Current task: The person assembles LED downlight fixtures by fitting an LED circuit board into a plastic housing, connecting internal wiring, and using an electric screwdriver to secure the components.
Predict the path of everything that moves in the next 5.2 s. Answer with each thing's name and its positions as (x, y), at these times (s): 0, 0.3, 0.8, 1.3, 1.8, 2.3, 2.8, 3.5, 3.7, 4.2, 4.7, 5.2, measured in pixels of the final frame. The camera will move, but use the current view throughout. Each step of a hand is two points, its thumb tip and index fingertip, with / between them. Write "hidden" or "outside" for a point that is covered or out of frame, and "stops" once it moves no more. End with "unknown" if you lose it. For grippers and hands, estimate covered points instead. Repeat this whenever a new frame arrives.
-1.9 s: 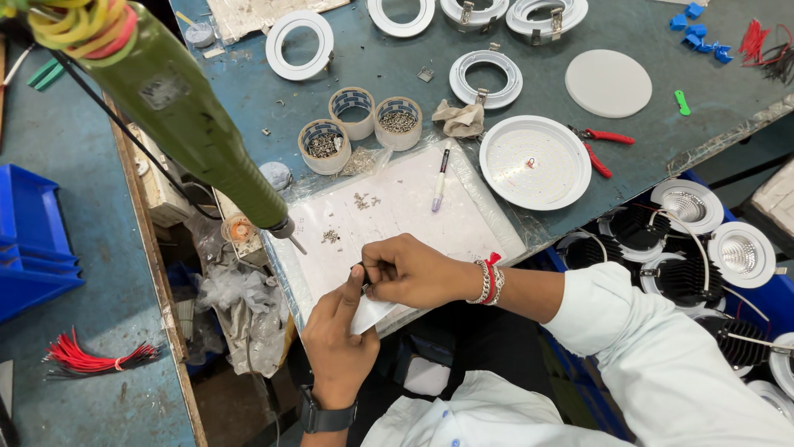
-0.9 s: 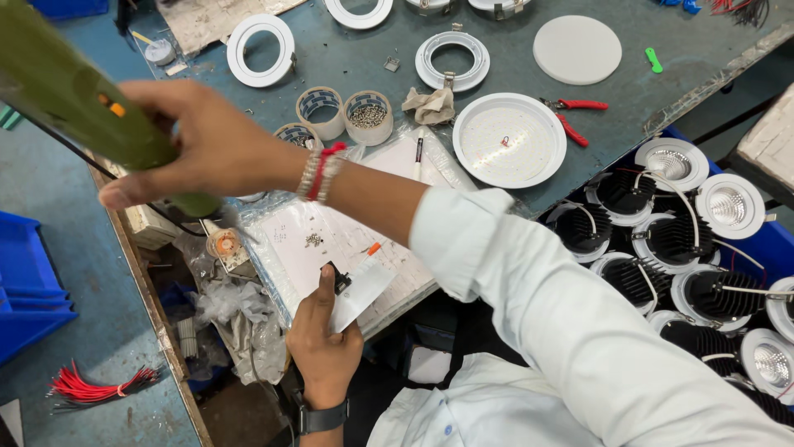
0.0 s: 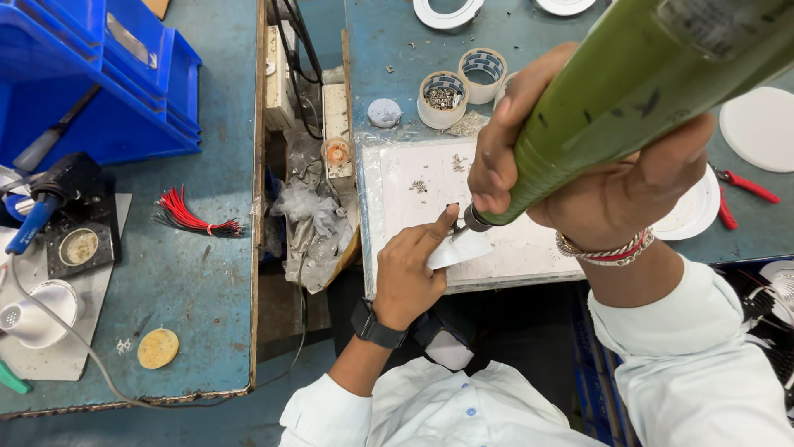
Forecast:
small white downlight with black clips: (458, 248) (458, 250) (453, 245) (442, 237) (479, 218) (471, 228) (479, 225) (474, 244) (483, 230) (486, 235) (495, 256) (475, 255)
green electric screwdriver: (620, 99) (605, 105) (589, 121) (440, 104) (366, 96) (322, 91) stops
left hand: (433, 263)/(456, 205) (435, 262)/(456, 206) (429, 261)/(449, 203) (434, 236)/(413, 190) (429, 230)/(418, 208) (460, 249)/(451, 195) (456, 251)/(456, 207) (461, 255)/(463, 216) (461, 257)/(461, 209) (464, 268)/(465, 213) (459, 271)/(481, 227) (446, 272)/(477, 220)
right hand: (729, 135)/(517, 120) (711, 148)/(518, 128) (655, 173)/(493, 151) (451, 184)/(443, 163) (482, 220)/(485, 199) (479, 216)/(479, 194) (483, 220)/(487, 187) (492, 222)/(490, 190) (490, 227)/(491, 193) (494, 235)/(488, 194) (496, 221)/(490, 216) (485, 185)/(477, 215)

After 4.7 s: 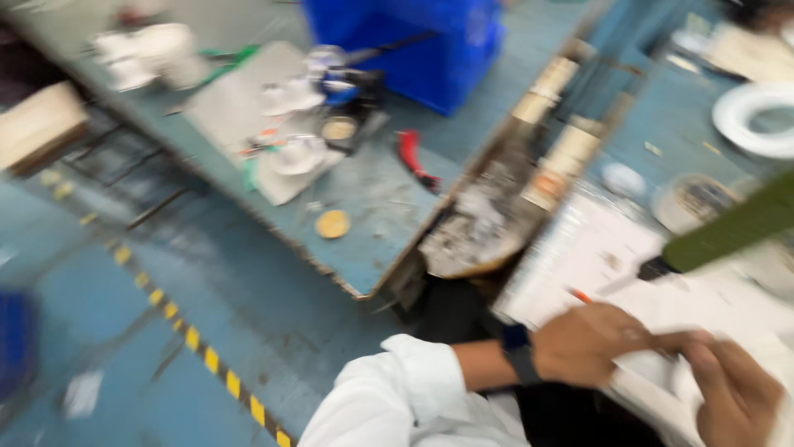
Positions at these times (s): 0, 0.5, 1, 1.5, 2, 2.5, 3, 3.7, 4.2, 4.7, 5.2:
small white downlight with black clips: (658, 379) (648, 361) (652, 349) (652, 343) (650, 351) (648, 363) (649, 360) (660, 347) (647, 324) (645, 346) (640, 350)
left hand: (612, 362)/(680, 342) (605, 352)/(690, 333) (594, 342)/(674, 311) (596, 335)/(675, 302) (598, 344)/(669, 316) (612, 351)/(682, 330) (617, 353)/(691, 324) (617, 341)/(689, 311) (598, 321)/(657, 277) (603, 337)/(659, 301) (610, 340)/(682, 313)
right hand: (679, 351)/(671, 341) (706, 310)/(671, 330) (731, 304)/(732, 303) (695, 290)/(702, 284) (724, 309)/(728, 307) (673, 372)/(665, 366) (660, 362)/(660, 354) (755, 301)/(759, 294) (711, 376)/(716, 369) (696, 340)/(691, 334) (659, 358)/(653, 340)

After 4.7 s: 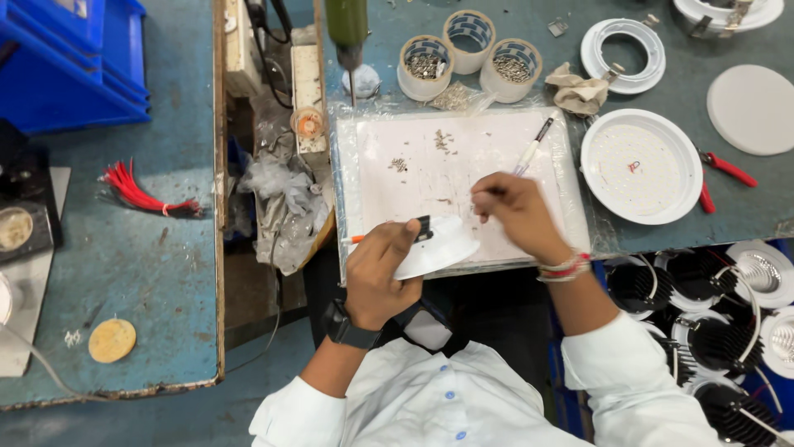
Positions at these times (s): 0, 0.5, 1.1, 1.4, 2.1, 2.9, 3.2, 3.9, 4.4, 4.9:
small white downlight with black clips: (435, 248) (441, 252) (446, 246) (447, 241) (438, 229) (439, 231) (438, 235) (414, 219) (457, 288) (465, 304)
green electric screwdriver: (347, 25) (347, 25) (347, 25) (347, 25) (558, 63) (560, 78) (592, 97) outside stops
left hand: (411, 258)/(413, 211) (416, 257)/(436, 207) (421, 259)/(441, 208) (419, 254)/(440, 205) (420, 247)/(429, 196) (422, 250)/(434, 199) (418, 251)/(434, 202) (376, 221)/(380, 201) (423, 273)/(408, 240) (447, 301)/(431, 258)
right hand: (474, 196)/(469, 193) (452, 247)/(438, 239) (446, 233)/(466, 225) (456, 231)/(458, 218) (730, 65)/(530, 40) (733, 109)/(515, 72) (784, 115)/(549, 72) (478, 257)/(477, 201) (490, 292)/(516, 255) (510, 288)/(518, 257)

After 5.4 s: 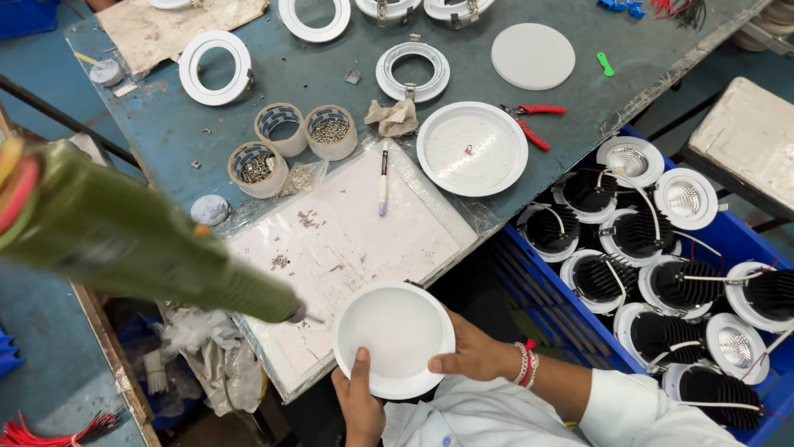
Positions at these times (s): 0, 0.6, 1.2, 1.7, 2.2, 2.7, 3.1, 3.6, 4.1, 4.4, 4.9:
small white downlight with black clips: (395, 340) (567, 158) (600, 99) (584, 117) stops
large white round housing with LED board: (471, 149) (471, 149) (471, 149) (477, 150) (469, 211) (356, 334) (362, 335) (364, 335) (368, 334) stops
red-handled cutting pliers: (531, 120) (538, 118) (544, 117) (536, 137) stops
left hand: (363, 351)/(378, 348) (385, 339)/(370, 310) (316, 314)/(303, 302) (323, 316)/(311, 304) (325, 313)/(303, 301) (313, 341)/(320, 332) (320, 340)/(319, 329) (327, 344)/(320, 335) (329, 340)/(322, 331) stops
right hand: (427, 362)/(409, 308) (603, 174)/(576, 179) (615, 117)/(605, 137) (530, 134)/(547, 145) (517, 182)/(511, 170) (372, 303)/(364, 284) (372, 303)/(364, 290) (373, 300)/(369, 292) (377, 298)/(370, 292) (379, 298)/(371, 289) (378, 298)/(371, 285)

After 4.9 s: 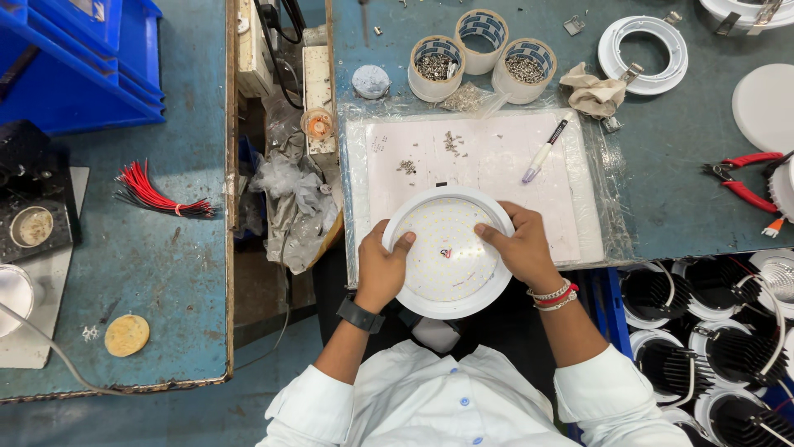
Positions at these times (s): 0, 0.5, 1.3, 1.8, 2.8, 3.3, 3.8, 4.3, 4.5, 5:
green electric screwdriver: outside outside (488, 103) (519, 110) (521, 129) (529, 138) (590, 148) (590, 168) (590, 162) (566, 119)
large white round housing with LED board: (448, 252) (447, 245) (447, 245) (447, 245) (455, 248) (461, 248) (471, 241) stops
left hand: (415, 233)/(411, 227) (395, 172)/(392, 169) (456, 241)/(447, 237) (482, 241)/(469, 237) (490, 265)/(475, 205) (491, 265)/(475, 206) (465, 228)/(465, 190) (407, 158)/(405, 157) (406, 155)/(403, 155) (451, 233)/(447, 222)
right hand: (476, 230)/(473, 216) (484, 188)/(493, 160) (560, 134)/(505, 75) (652, 163)/(512, 94) (588, 155)/(515, 101) (597, 167)/(516, 108) (642, 183)/(568, 114) (626, 209)/(558, 139) (628, 203)/(558, 133) (636, 163)/(530, 87)

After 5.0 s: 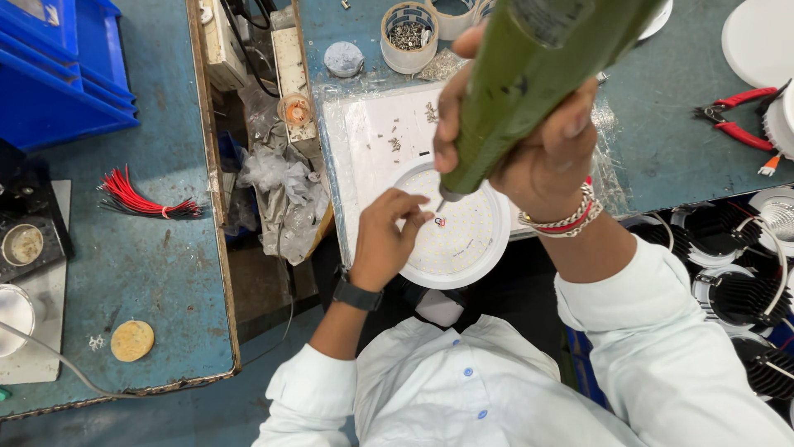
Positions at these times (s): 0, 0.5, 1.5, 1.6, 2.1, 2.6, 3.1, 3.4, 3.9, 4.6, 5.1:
green electric screwdriver: (527, 81) (471, 101) (409, 125) (404, 138) (462, 83) (606, 102) (580, 117) (557, 107) (549, 114) (520, 111) (511, 154)
left hand: (429, 214)/(424, 202) (432, 225)/(416, 220) (431, 241)/(403, 200) (431, 242)/(402, 201) (425, 230)/(403, 188) (367, 148)/(361, 143) (375, 138)/(360, 138) (374, 134)/(362, 133) (383, 129)/(381, 124) (451, 222)/(459, 211) (481, 240)/(481, 224)
right hand: (573, 121)/(469, 49) (519, 163)/(412, 91) (437, 157)/(377, 104) (436, 168)/(371, 116) (482, 113)/(424, 65) (631, 149)/(563, 85) (609, 159)/(544, 93) (599, 154)/(525, 108) (592, 160)/(514, 121) (569, 152)/(485, 135) (561, 193)/(481, 209)

